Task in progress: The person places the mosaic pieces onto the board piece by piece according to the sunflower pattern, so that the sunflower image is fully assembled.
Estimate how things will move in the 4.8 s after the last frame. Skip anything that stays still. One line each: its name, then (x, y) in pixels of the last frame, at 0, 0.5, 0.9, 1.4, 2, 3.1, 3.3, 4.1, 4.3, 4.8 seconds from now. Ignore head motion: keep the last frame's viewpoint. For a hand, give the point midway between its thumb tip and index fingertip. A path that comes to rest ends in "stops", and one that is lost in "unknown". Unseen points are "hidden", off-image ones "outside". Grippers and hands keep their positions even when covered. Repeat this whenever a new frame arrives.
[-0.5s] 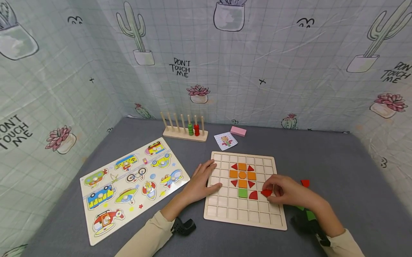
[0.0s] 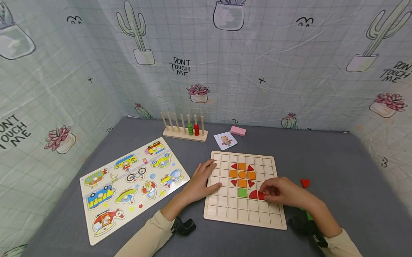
red quarter-circle mosaic piece: (284, 194) (284, 194) (284, 194) (284, 192) (285, 190) (266, 186) (261, 189) (240, 191) (239, 191) (233, 192)
right hand: (261, 197) (264, 193) (278, 189) (282, 194) (283, 192) (264, 190) (258, 192) (238, 194) (236, 194) (231, 196)

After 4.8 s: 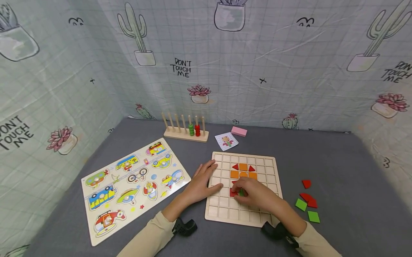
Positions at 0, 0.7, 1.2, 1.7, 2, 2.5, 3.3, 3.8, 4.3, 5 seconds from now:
red quarter-circle mosaic piece: (306, 183) (306, 183) (306, 183) (306, 183) (306, 183) (307, 182) (304, 182) (302, 182) (297, 183) (272, 184)
right hand: (232, 197) (241, 196) (262, 190) (282, 182) (293, 180) (306, 182) (300, 185) (300, 186) (293, 185) (267, 188)

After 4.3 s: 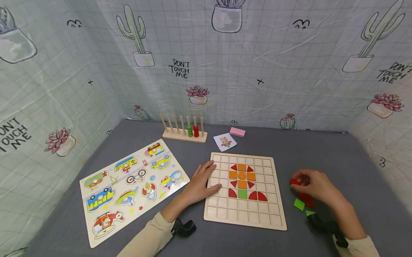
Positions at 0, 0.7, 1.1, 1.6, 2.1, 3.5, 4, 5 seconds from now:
red quarter-circle mosaic piece: (295, 183) (270, 184) (256, 185) (239, 190) (227, 192) (224, 192) stops
right hand: (291, 185) (265, 188) (251, 188) (235, 193) (224, 195) (240, 192) (262, 194) (293, 203)

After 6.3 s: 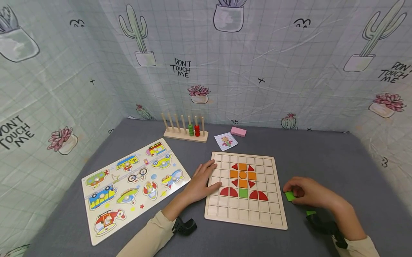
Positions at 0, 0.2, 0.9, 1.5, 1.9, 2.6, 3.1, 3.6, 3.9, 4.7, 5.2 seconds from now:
green square mosaic piece: (290, 196) (290, 196) (277, 191) (262, 198) (253, 202) (247, 204) (244, 203) stops
right hand: (287, 199) (286, 198) (273, 193) (257, 201) (248, 206) (246, 208) (243, 208) (247, 204) (259, 196) (290, 193) (292, 195)

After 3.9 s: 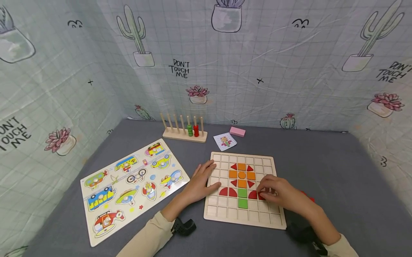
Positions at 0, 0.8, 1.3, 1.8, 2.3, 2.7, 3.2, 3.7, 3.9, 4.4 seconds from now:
red quarter-circle mosaic piece: (300, 193) (300, 193) (298, 193) (293, 194) (287, 193) (285, 193) (287, 191) (274, 195) (266, 199) (256, 206)
right hand: (258, 196) (288, 193) (291, 195) (290, 197) (284, 196) (283, 195) (283, 195) (271, 200) (264, 205) (254, 211)

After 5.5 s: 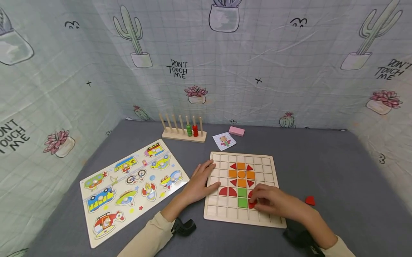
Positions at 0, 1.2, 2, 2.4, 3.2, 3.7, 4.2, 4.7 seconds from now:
red quarter-circle mosaic piece: (310, 201) (310, 197) (301, 195) (298, 193) (268, 191) (250, 197) (237, 199) (235, 200)
right hand: (251, 208) (301, 199) (299, 199) (297, 198) (266, 195) (246, 201) (235, 203) (232, 205)

